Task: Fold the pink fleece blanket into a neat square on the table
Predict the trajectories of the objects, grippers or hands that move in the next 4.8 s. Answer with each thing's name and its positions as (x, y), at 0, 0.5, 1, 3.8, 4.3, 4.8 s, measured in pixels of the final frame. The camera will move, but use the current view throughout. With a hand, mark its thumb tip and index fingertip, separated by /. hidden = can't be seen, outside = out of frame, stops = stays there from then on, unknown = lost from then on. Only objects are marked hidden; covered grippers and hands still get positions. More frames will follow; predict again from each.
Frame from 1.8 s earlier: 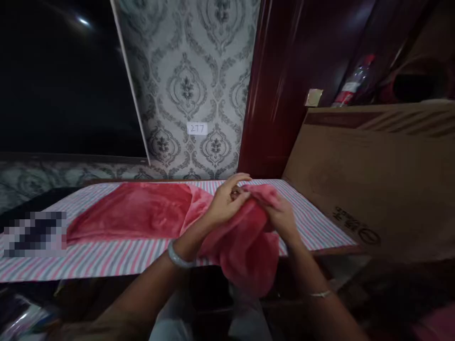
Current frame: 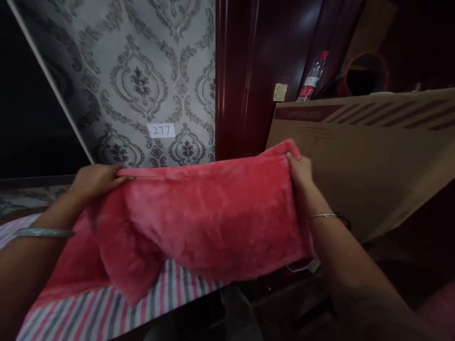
pink fleece blanket: (171, 220) (170, 231) (172, 226) (169, 236) (163, 239) (157, 240)
left hand: (129, 179)/(116, 176) (150, 193)/(144, 197) (205, 252)/(209, 243) (230, 246)/(238, 239) (228, 262)/(236, 253) (227, 269)/(235, 260)
right hand: (286, 155)/(284, 160) (260, 195)/(260, 196) (274, 220)/(275, 215) unknown

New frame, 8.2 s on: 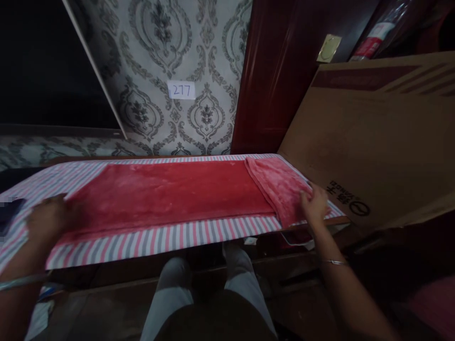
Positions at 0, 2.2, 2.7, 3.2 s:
pink fleece blanket: (185, 195) (199, 198) (205, 195) (205, 196)
left hand: (90, 198)/(77, 192) (107, 171)/(104, 172) (109, 178)/(103, 181) (68, 219)/(59, 226)
right hand: (299, 191)/(303, 183) (221, 177)/(222, 170) unknown

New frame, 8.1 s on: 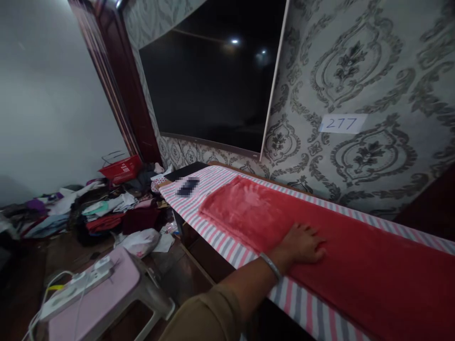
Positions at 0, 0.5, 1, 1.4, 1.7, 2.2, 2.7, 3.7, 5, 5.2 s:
pink fleece blanket: (334, 251) (334, 251) (307, 235) (295, 226) (303, 227) (306, 230) (305, 233) (302, 227) (330, 243) (317, 240)
left hand: (326, 252)/(326, 241) (325, 250)/(327, 242) (320, 239)/(325, 235) (323, 235)/(325, 229) (385, 270)/(386, 257) outside outside (395, 255)/(406, 235) unknown

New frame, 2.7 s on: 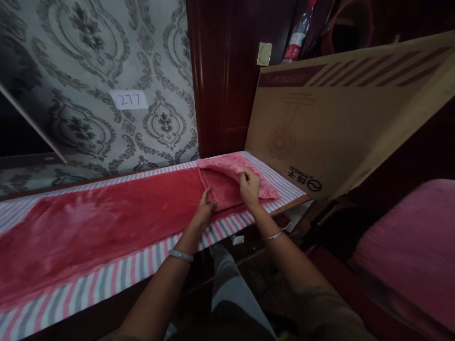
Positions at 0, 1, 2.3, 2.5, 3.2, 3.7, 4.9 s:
pink fleece blanket: (146, 216) (150, 211) (168, 207) (164, 211) (157, 208) (148, 213) (149, 220)
left hand: (218, 204)/(212, 187) (195, 187)/(194, 174) unknown
right hand: (239, 174)/(231, 174) (231, 219)/(221, 211) (230, 210)/(220, 197) (225, 210)/(214, 199) (248, 171)/(248, 167) (246, 177)/(250, 177) (226, 162)/(229, 156)

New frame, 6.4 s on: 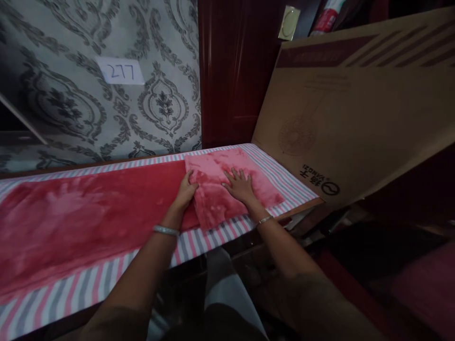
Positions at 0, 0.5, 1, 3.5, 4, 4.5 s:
pink fleece blanket: (146, 207) (128, 213) (138, 209) (190, 188) (202, 181) (202, 183)
left hand: (201, 184)/(194, 170) (206, 207)/(199, 189) (208, 207)/(198, 191) (239, 149)/(235, 150) (242, 148)/(237, 149) (242, 149)/(239, 149)
right hand: (222, 184)/(225, 173) (223, 183)/(226, 173) (236, 183)/(239, 174) unknown

